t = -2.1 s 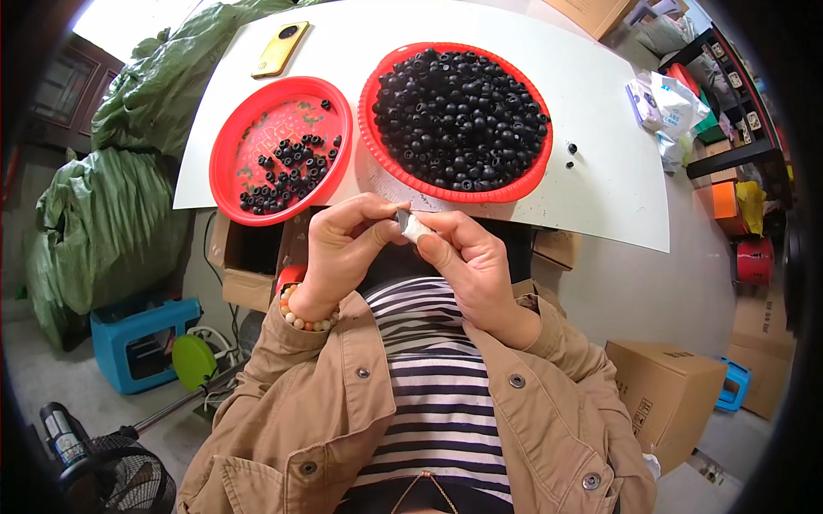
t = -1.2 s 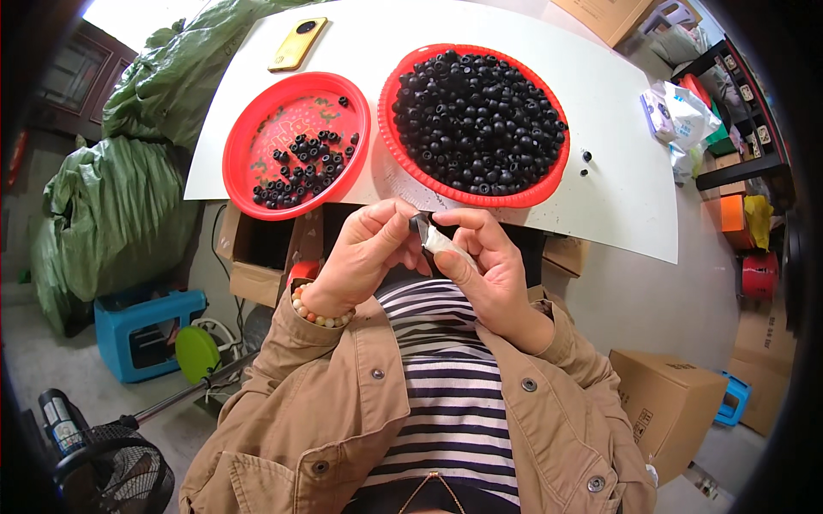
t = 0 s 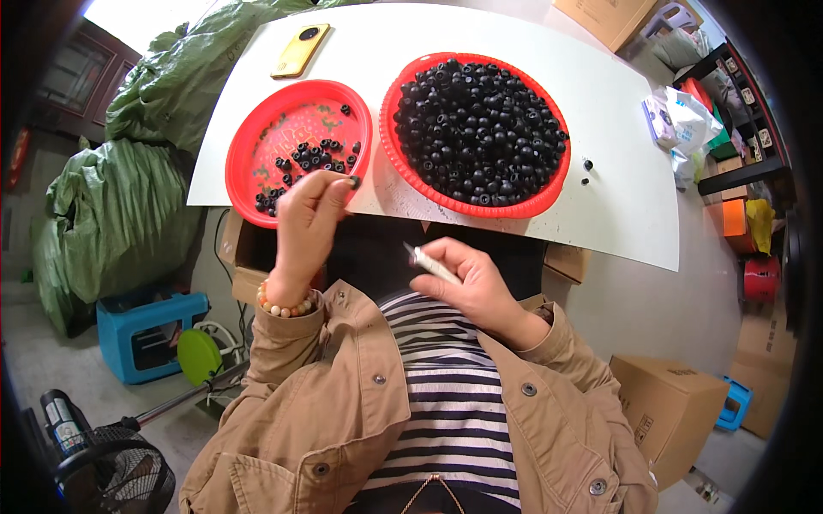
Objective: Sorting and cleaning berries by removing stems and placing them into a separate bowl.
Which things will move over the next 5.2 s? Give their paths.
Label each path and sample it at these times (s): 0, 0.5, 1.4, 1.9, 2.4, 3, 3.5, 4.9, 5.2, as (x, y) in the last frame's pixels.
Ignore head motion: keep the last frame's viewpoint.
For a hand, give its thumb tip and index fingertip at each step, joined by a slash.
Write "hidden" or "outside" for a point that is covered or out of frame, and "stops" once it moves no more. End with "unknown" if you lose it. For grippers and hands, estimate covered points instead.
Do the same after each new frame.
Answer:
small knife with white wrapped handle: (432, 265) (430, 266) (443, 262) (440, 259) (418, 222) (409, 210) (410, 213) (428, 200) (432, 201)
black berry-like bead: (354, 182) (305, 152) hidden hidden hidden hidden hidden hidden hidden
black berry-like bead: hidden hidden hidden (376, 162) (384, 187) (388, 195) (387, 196) (405, 210) (407, 209)
left hand: (343, 185)/(349, 190) (309, 159)/(302, 148) (443, 137)/(436, 125) (368, 167)/(380, 151) (375, 190)/(385, 179) (383, 203)/(392, 188) (382, 203)/(390, 191) (389, 199)/(408, 204) (397, 202)/(411, 208)
right hand: (418, 284)/(415, 265) (416, 278)/(420, 279) (429, 271)/(429, 272) (423, 270)/(423, 268) (421, 244)/(414, 205) (411, 231)/(404, 193) (412, 232)/(405, 197) (410, 217)/(408, 185) (412, 213)/(409, 207)

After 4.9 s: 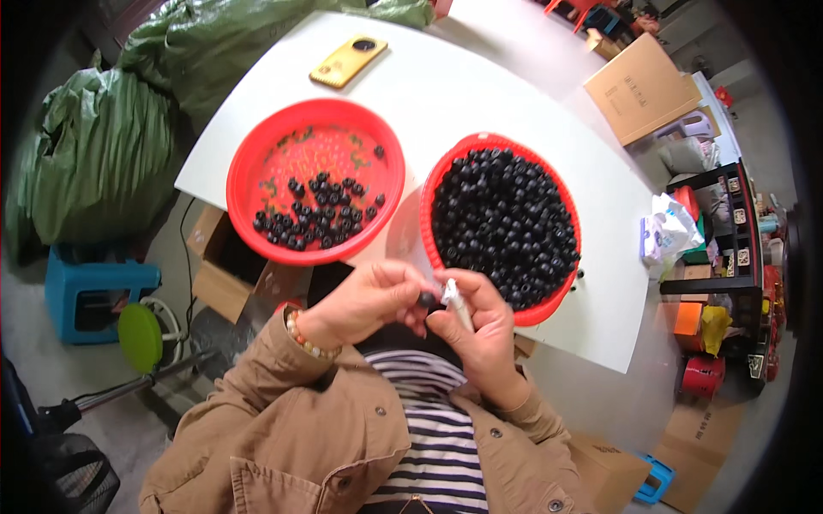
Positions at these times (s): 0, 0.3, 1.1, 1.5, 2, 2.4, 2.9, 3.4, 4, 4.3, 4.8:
small knife with white wrapped handle: (457, 302) (459, 303) (472, 296) (410, 338) (405, 339) (406, 339) (407, 339) (421, 334) (485, 323) stops
black berry-like bead: hidden hidden hidden hidden hidden hidden hidden (457, 214) (439, 296) (460, 318) (461, 316)
left hand: (415, 284)/(430, 292) (420, 288)/(430, 295) (420, 284)/(425, 293) (323, 201)/(317, 201) (386, 197)/(382, 187) (479, 236)/(492, 226) (482, 244)/(485, 231) (457, 226)/(461, 211) (431, 293)/(436, 285) (447, 309)/(452, 310) (452, 302)/(462, 317)
right hand: (436, 315)/(439, 278) (437, 310)/(435, 302) (452, 299)/(443, 295) (394, 348)/(387, 341) (391, 350)/(387, 343) (393, 351)/(387, 343) (392, 350)/(386, 343) (403, 342)/(397, 334) (456, 327)/(465, 298) (459, 327)/(460, 311) (457, 327)/(458, 310)

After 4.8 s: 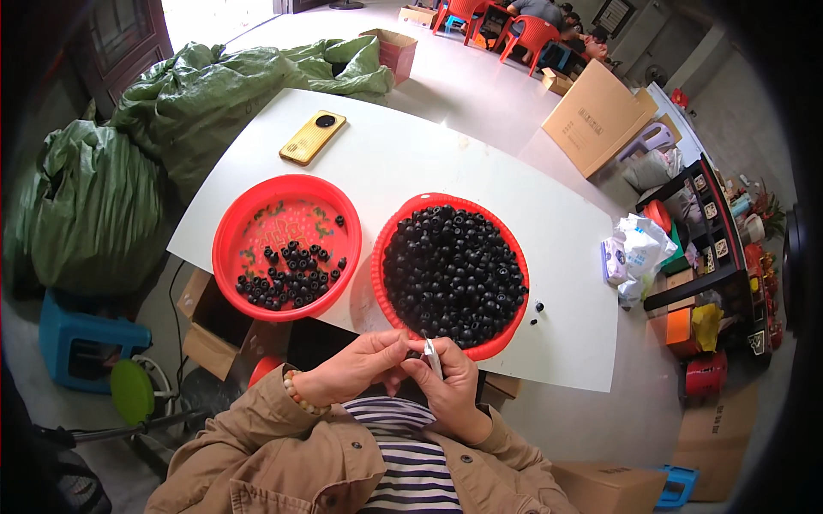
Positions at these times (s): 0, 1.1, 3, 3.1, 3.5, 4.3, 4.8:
small knife with white wrapped handle: (433, 357) (430, 352) (404, 339) (406, 338) (416, 332) (391, 368) (380, 379)
black berry-like bead: (414, 355) (410, 348) (392, 330) (392, 328) (392, 337) hidden hidden
left hand: (404, 343)/(416, 356) (403, 338)/(412, 346) (379, 326)/(386, 327) (377, 322)/(386, 325) (377, 323)/(391, 332) (311, 276)/(313, 276) (281, 267)/(278, 260)
right hand: (410, 363)/(409, 349) (409, 355)/(412, 345) (409, 356)/(402, 330) (413, 353)/(403, 328) (417, 347)/(410, 322) (378, 379)/(376, 365) (368, 391)/(367, 379)

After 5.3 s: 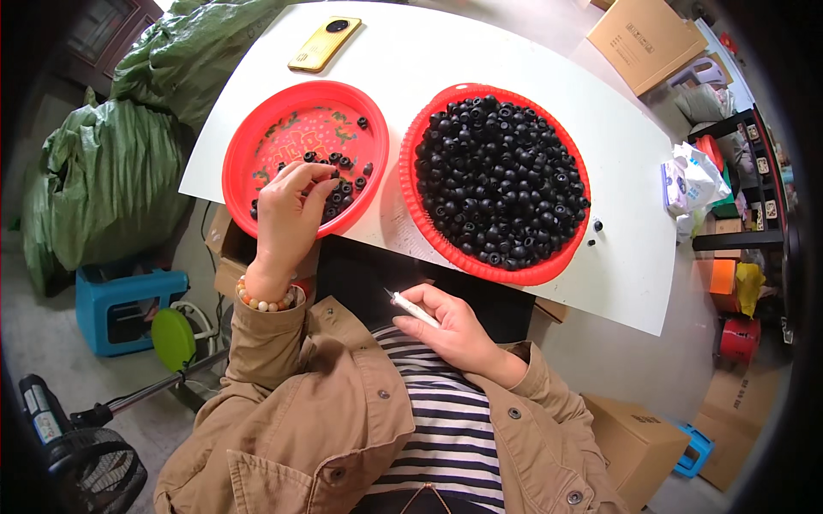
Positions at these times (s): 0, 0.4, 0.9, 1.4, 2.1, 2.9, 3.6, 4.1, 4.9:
small knife with white wrapped handle: (413, 308) (412, 310) (414, 309) (414, 310) (437, 286) (433, 289) (434, 286) (440, 270) (452, 259)
black berry-like bead: hidden hidden hidden (440, 227) (390, 251) (414, 266) (417, 266) (417, 260) (424, 285)
left hand: (332, 181)/(332, 172) (464, 214)/(466, 191) (468, 211)/(469, 192) (443, 242)/(438, 219) (380, 250)/(395, 233) (404, 268)/(409, 257) (410, 271)/(411, 261) (403, 256)/(414, 254) (409, 263)/(422, 275)
right hand: (399, 322)/(399, 308) (400, 324)/(398, 308) (402, 323)/(398, 308) (402, 322)/(402, 308) (437, 302)/(431, 279) (427, 308)/(429, 269) (427, 305)/(427, 271) (449, 288)/(434, 264) (443, 277)/(439, 239)

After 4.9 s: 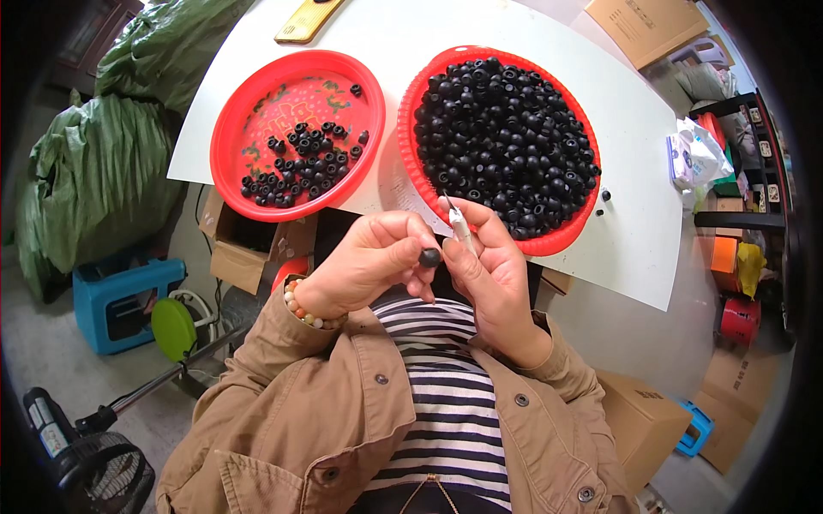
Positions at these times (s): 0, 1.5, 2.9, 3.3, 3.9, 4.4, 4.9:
small knife with white wrapped handle: (460, 229) (425, 278) (493, 241) (456, 252) (456, 251) (452, 242) (458, 220)
black berry-like bead: hidden hidden (445, 242) (438, 222) (439, 227) (437, 223) (438, 211)
left hand: (413, 234)/(427, 247) (463, 173)/(461, 160) (431, 236)/(450, 238) (420, 221)/(433, 220) (428, 229)/(438, 222) (431, 225)/(439, 218) (430, 211)/(439, 204)
right hand: (451, 249)/(444, 207) (408, 292)/(403, 274) (480, 261)/(466, 228) (456, 269)/(459, 229) (457, 270)/(455, 232) (455, 260)/(450, 231) (472, 236)/(454, 211)

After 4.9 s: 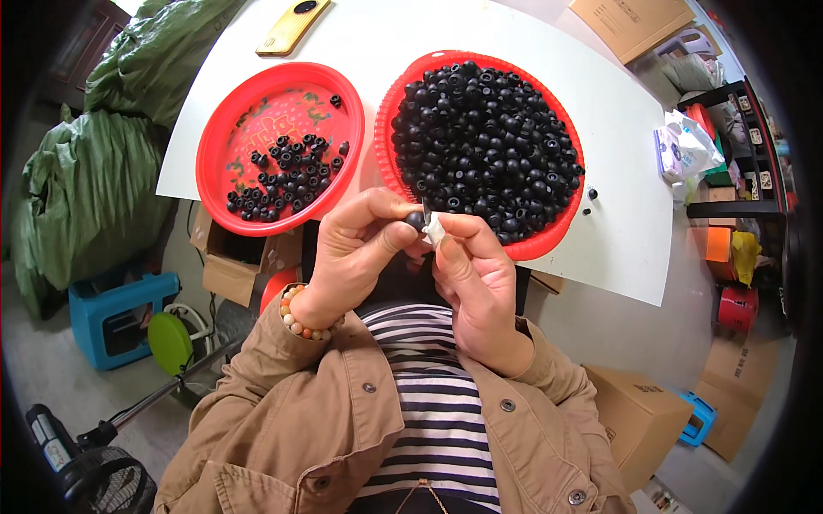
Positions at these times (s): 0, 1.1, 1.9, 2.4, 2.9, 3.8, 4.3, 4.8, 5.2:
small knife with white wrapped handle: (435, 230) (428, 240) (448, 239) (413, 272) (409, 277) (417, 286) (413, 289) (412, 290) (426, 262)
black berry-like bead: (415, 221) (407, 225) (409, 266) (276, 150) hidden hidden hidden hidden hidden
black berry-like bead: hidden hidden hidden hidden hidden hidden (405, 150) (355, 171) (355, 194)
left hand: (406, 222)/(416, 214) (387, 207)/(411, 228) (394, 240)/(409, 267) (275, 157)/(271, 156) (295, 152)/(291, 151) (435, 184)/(435, 174) (398, 158)/(406, 149) (354, 176)/(372, 161) (352, 200)/(355, 180)
right hand: (449, 245)/(431, 221) (435, 259)/(423, 221) (435, 263)/(429, 229) (396, 288)/(394, 269) (391, 295)/(389, 280) (398, 303)/(393, 293) (395, 304)/(391, 295) (393, 306)/(393, 298) (429, 274)/(414, 258)

